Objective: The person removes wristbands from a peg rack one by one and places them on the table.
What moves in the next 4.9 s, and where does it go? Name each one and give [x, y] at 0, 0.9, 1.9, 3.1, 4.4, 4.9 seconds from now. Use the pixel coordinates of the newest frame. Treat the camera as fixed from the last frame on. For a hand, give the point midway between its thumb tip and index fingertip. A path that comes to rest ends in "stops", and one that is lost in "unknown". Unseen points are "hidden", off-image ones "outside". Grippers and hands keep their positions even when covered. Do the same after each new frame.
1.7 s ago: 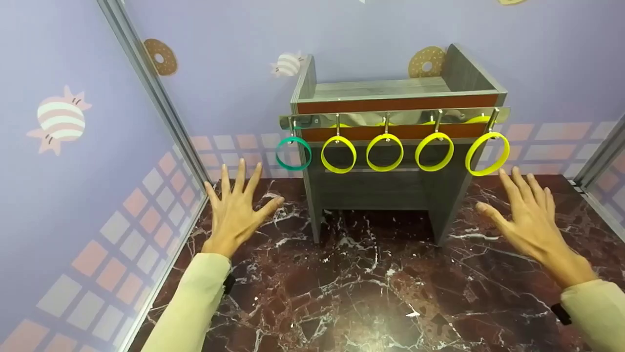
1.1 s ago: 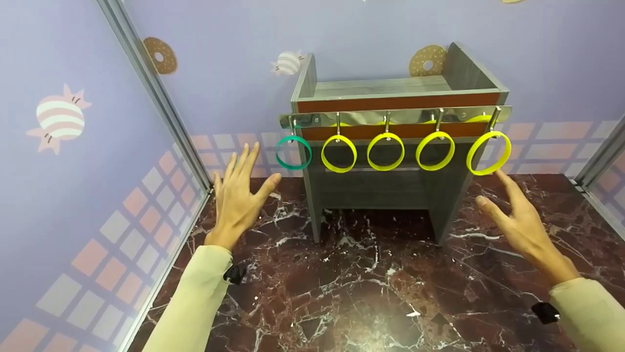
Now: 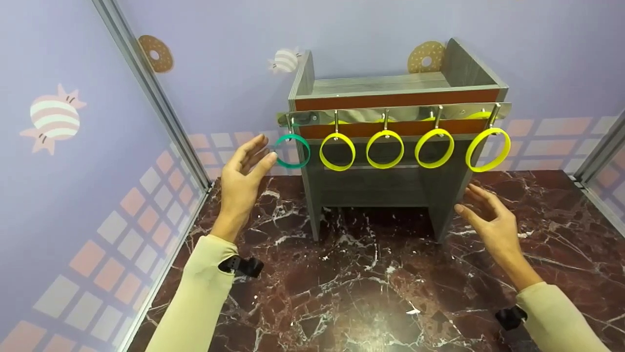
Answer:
green wristband: [291, 152] [292, 151] [289, 148] [273, 187] [295, 233] [300, 239]
left hand: [266, 142] [271, 146] [269, 137] [253, 179] [281, 224] [284, 229]
right hand: [459, 193] [449, 201] stops

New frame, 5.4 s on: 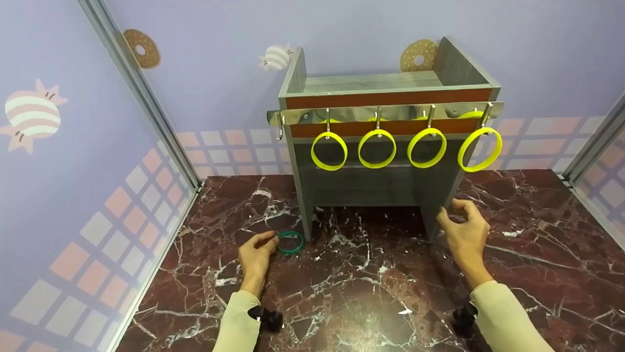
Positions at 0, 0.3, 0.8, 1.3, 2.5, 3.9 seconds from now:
yellow wristband: [329, 151] [329, 151] [329, 151] [329, 151] [329, 151] [318, 160]
left hand: [272, 231] [272, 227] [284, 210] [295, 187] [310, 153] [293, 157]

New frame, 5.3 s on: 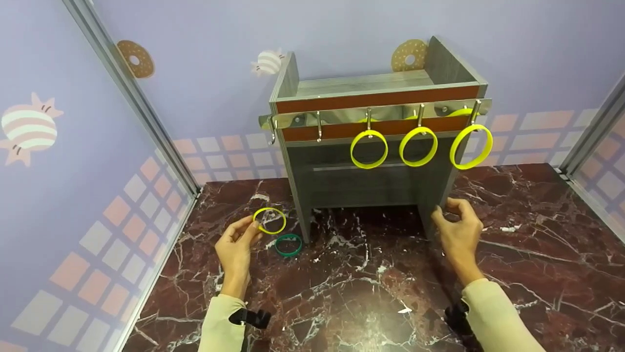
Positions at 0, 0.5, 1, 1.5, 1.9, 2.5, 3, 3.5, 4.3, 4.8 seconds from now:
yellow wristband: [270, 221] [264, 232] [261, 240] [262, 242] stops
left hand: [252, 216] [248, 227] [246, 235] [248, 239] [248, 241] [249, 238] [270, 220] [290, 205] [297, 202] [297, 204]

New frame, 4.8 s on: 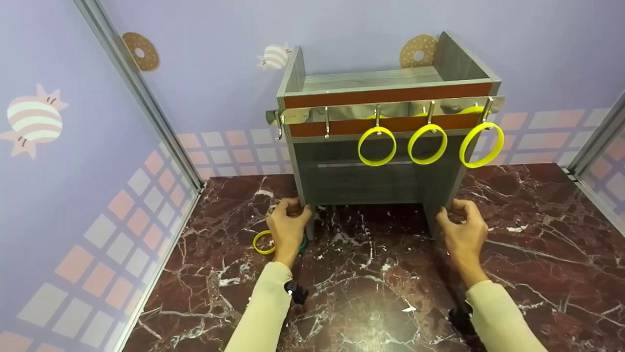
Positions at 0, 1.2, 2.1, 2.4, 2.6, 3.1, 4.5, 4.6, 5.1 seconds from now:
yellow wristband: [481, 145] [481, 145] [481, 145] [481, 145] [483, 145] [483, 145] [504, 147] [501, 149] [494, 161]
right hand: [444, 203] [442, 205] [470, 176] [485, 161] [486, 157] [485, 151] [511, 154] [511, 153] [504, 167]

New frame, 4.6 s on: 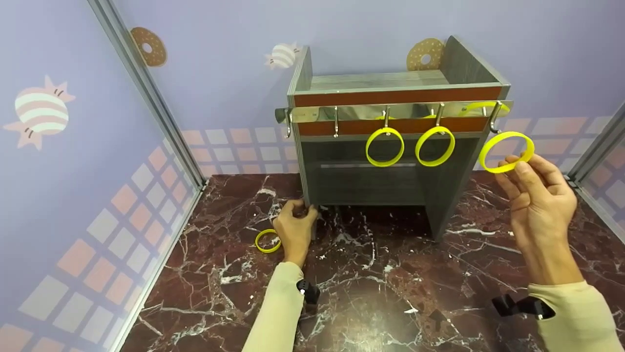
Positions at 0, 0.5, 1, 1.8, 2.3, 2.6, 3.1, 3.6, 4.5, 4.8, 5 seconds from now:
yellow wristband: [507, 153] [499, 165] [486, 188] [466, 225] [460, 237] [458, 240] [456, 243] stops
right hand: [517, 157] [510, 171] [500, 192] [476, 223] [470, 233] [466, 235] [462, 240] [464, 239] [459, 220] [454, 204] [451, 195]

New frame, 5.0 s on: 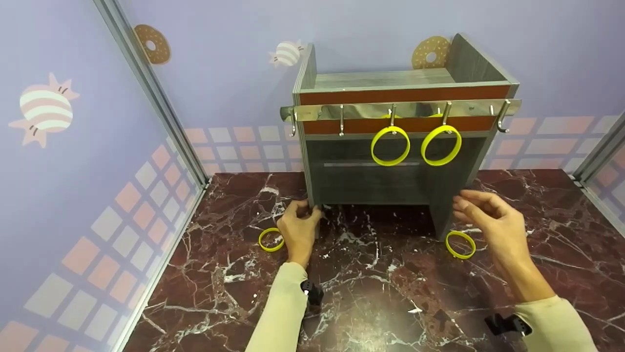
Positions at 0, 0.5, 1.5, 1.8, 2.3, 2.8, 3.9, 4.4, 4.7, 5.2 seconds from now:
yellow wristband: [441, 146] [441, 146] [441, 145] [440, 145] [451, 143] [455, 147] [461, 159] [473, 175] [483, 181] [500, 195]
right hand: [456, 195] [449, 172] [445, 152] [451, 148] [460, 148] [465, 151] [472, 163] [484, 181] [495, 187] [511, 199]

